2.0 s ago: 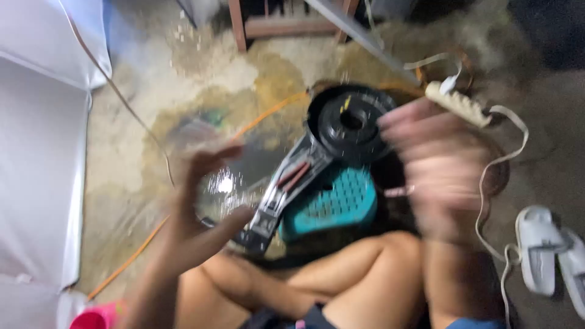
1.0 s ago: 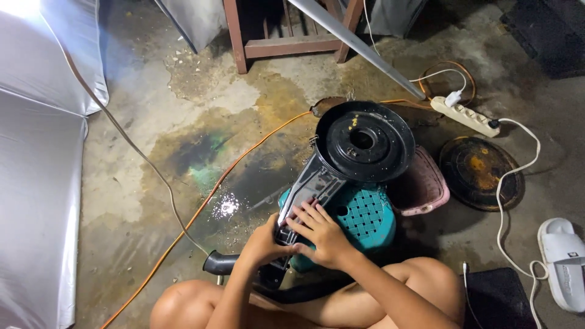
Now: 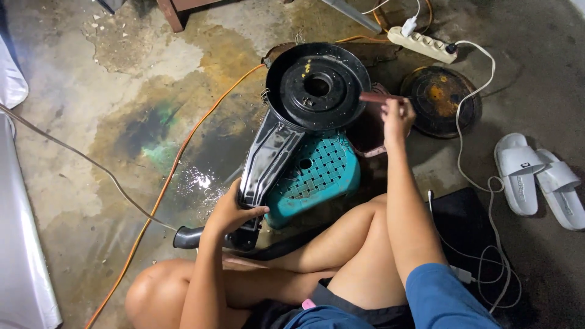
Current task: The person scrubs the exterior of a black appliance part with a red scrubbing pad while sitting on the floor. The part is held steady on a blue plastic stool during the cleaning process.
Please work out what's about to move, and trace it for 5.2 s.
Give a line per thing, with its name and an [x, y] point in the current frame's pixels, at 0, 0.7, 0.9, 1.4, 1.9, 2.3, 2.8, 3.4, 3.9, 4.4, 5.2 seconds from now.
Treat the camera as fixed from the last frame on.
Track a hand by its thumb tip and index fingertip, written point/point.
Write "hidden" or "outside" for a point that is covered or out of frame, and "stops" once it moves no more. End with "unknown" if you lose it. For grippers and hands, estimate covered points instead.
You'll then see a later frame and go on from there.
red scrubbing pad: [380, 98] [382, 108] [382, 110] [383, 118] [391, 106] [287, 146] [275, 149] [253, 181] [266, 154] [256, 183] [263, 167]
left hand: [272, 210]/[245, 178] [269, 210]/[244, 179] [269, 212]/[243, 179] [268, 212]/[244, 179] [268, 209]/[243, 179] [265, 213]/[241, 181] [263, 218]/[241, 182] [257, 223]/[240, 195] [263, 226]/[238, 199] [261, 227]/[237, 202] [260, 226]/[234, 198]
right hand: [388, 98]/[389, 100] [361, 139]/[365, 136] [360, 138]/[364, 133] [371, 132]/[376, 121] [388, 110]/[393, 111] [297, 152]/[280, 149] [277, 168]/[272, 154] [256, 215]/[247, 193] [260, 180]/[256, 164] [255, 222]/[245, 198] [244, 204]/[248, 168]

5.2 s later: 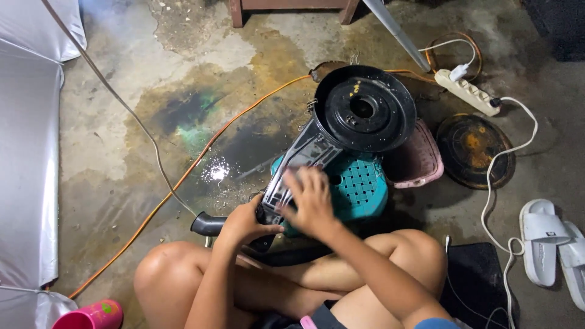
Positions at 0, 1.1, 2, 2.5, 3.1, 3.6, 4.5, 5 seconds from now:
red scrubbing pad: [303, 175] [297, 185] [300, 184] [318, 158] [295, 185] [302, 176] [317, 159] [301, 177]
right hand: [275, 207]/[285, 171] [273, 222]/[281, 188] [277, 218]/[282, 188] [295, 183]/[304, 158] [271, 220]/[276, 188] [283, 207]/[284, 182] [295, 183]/[303, 160] [279, 206]/[283, 181]

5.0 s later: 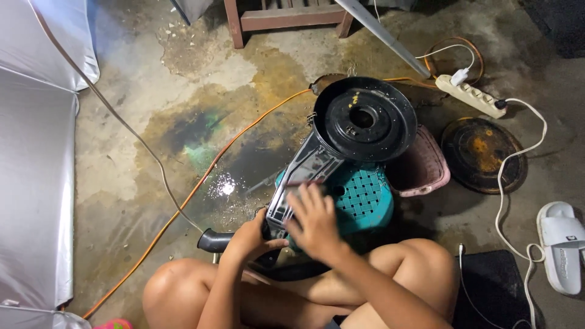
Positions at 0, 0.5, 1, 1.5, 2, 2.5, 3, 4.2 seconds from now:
red scrubbing pad: [304, 191] [298, 198] [314, 179] [321, 171] [310, 185] [296, 196] [308, 183] [318, 173]
right hand: [284, 221]/[287, 195] [280, 231]/[283, 205] [295, 205]/[298, 183] [301, 195]/[307, 173] [286, 215]/[293, 189] [277, 232]/[282, 202] [286, 215]/[292, 187] [298, 201]/[304, 176]

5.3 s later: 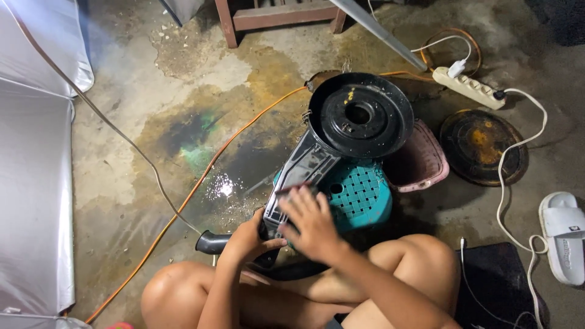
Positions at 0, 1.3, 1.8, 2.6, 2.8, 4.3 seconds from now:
red scrubbing pad: [295, 196] [308, 178] [317, 171] [329, 168] [300, 197] [287, 188]
right hand: [278, 229]/[280, 201] [288, 207]/[292, 182] [296, 198]/[303, 173] [306, 193]/[317, 168] [279, 234]/[288, 201] [267, 229]/[275, 195]

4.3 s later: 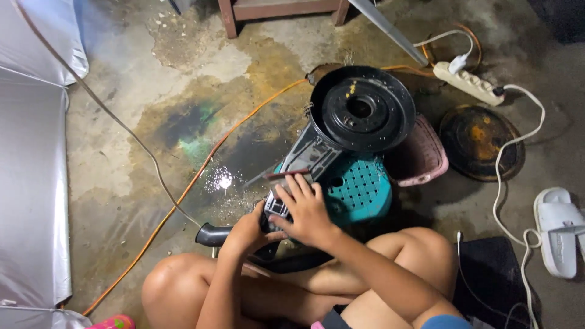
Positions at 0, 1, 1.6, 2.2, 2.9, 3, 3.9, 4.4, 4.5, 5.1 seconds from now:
red scrubbing pad: [289, 180] [299, 172] [307, 165] [312, 153] [312, 155] [291, 180] [313, 161] [291, 186] [292, 184] [300, 178]
right hand: [268, 219]/[277, 187] [272, 214]/[287, 175] [275, 202]/[295, 166] [284, 180]/[301, 153] [288, 183]/[300, 159] [271, 220]/[281, 186] [292, 189]/[303, 163] [273, 224]/[281, 190] [277, 218]/[282, 187] [278, 210]/[288, 182]

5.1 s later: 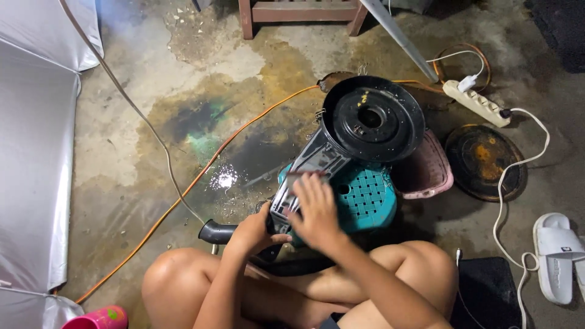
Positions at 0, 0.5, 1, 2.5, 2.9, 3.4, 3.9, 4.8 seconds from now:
red scrubbing pad: [307, 180] [297, 189] [315, 166] [318, 168] [315, 172] [290, 197] [304, 183] [312, 177]
left hand: [294, 239]/[270, 205] [293, 240]/[271, 205] [294, 238]/[270, 204] [292, 240]/[270, 206] [289, 239]/[268, 205] [272, 242]/[267, 205] [290, 240]/[268, 207] [290, 241]/[268, 206]
right hand: [283, 211]/[294, 183] [278, 223]/[288, 192] [295, 191]/[306, 168] [296, 193]/[309, 168] [292, 197]/[305, 172] [272, 235]/[282, 202] [284, 212]/[293, 185] [285, 204]/[300, 177]

